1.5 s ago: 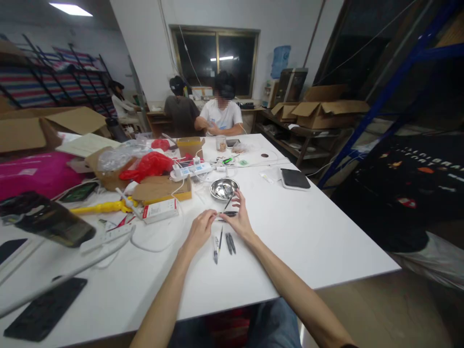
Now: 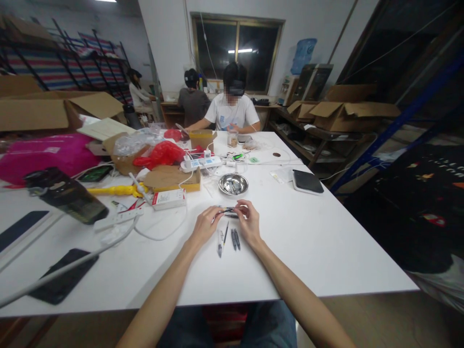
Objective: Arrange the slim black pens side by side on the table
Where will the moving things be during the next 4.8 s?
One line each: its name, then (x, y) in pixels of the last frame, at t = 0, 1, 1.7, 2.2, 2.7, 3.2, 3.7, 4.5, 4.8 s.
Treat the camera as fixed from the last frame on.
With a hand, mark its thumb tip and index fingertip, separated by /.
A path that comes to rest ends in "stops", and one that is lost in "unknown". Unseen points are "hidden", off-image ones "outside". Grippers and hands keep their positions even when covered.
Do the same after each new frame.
left hand: (222, 214)/(225, 212) (223, 220)/(224, 219) (216, 217)/(217, 219) (216, 219)/(218, 221) (219, 219)/(219, 222) (218, 219)/(219, 222) (219, 219)/(220, 222) (225, 223)/(228, 221) (224, 224)/(226, 223)
right hand: (237, 209)/(238, 203) (231, 215)/(230, 218) (225, 224)/(227, 222) (221, 236)/(221, 229) (219, 234)/(220, 231) (231, 213)/(231, 212) (232, 211)/(233, 209) (225, 220)/(225, 206) (234, 226)/(235, 216)

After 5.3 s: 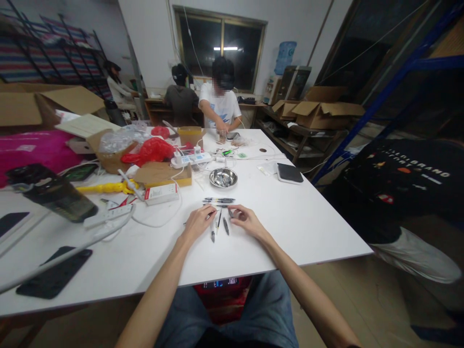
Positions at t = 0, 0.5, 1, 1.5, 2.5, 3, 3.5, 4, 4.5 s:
dark grey pen: (235, 216) (230, 204) (225, 204) (221, 206) (221, 209) (227, 205) (218, 205) stops
left hand: (216, 213)/(217, 214) (218, 212)/(219, 213) (217, 210)/(218, 211) (216, 211)/(217, 212) (215, 216)/(223, 205) (217, 223)/(228, 201) (209, 206)/(213, 203) (212, 206)/(211, 207) (212, 207)/(211, 208)
right hand: (230, 219)/(228, 207) (235, 194)/(229, 204) (234, 195)/(228, 202) (228, 199)/(223, 204) (218, 214)/(215, 214) (219, 212)/(214, 211) (220, 210)/(218, 208) (224, 204)/(224, 208) (224, 204)/(223, 208)

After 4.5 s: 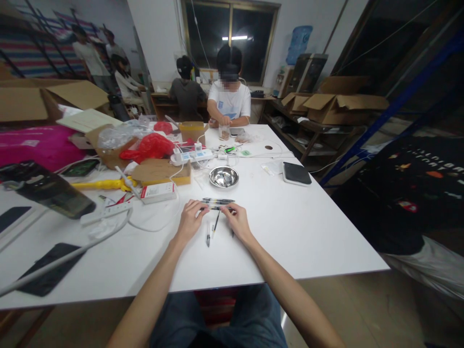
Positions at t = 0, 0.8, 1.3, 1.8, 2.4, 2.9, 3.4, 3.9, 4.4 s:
right hand: (221, 207)/(221, 211) (223, 206)/(223, 212) (224, 205)/(224, 211) (224, 205)/(226, 217) (230, 205)/(227, 208) (221, 218)/(219, 215) (218, 219)/(219, 220) (225, 226)/(226, 228) (228, 234)/(225, 229)

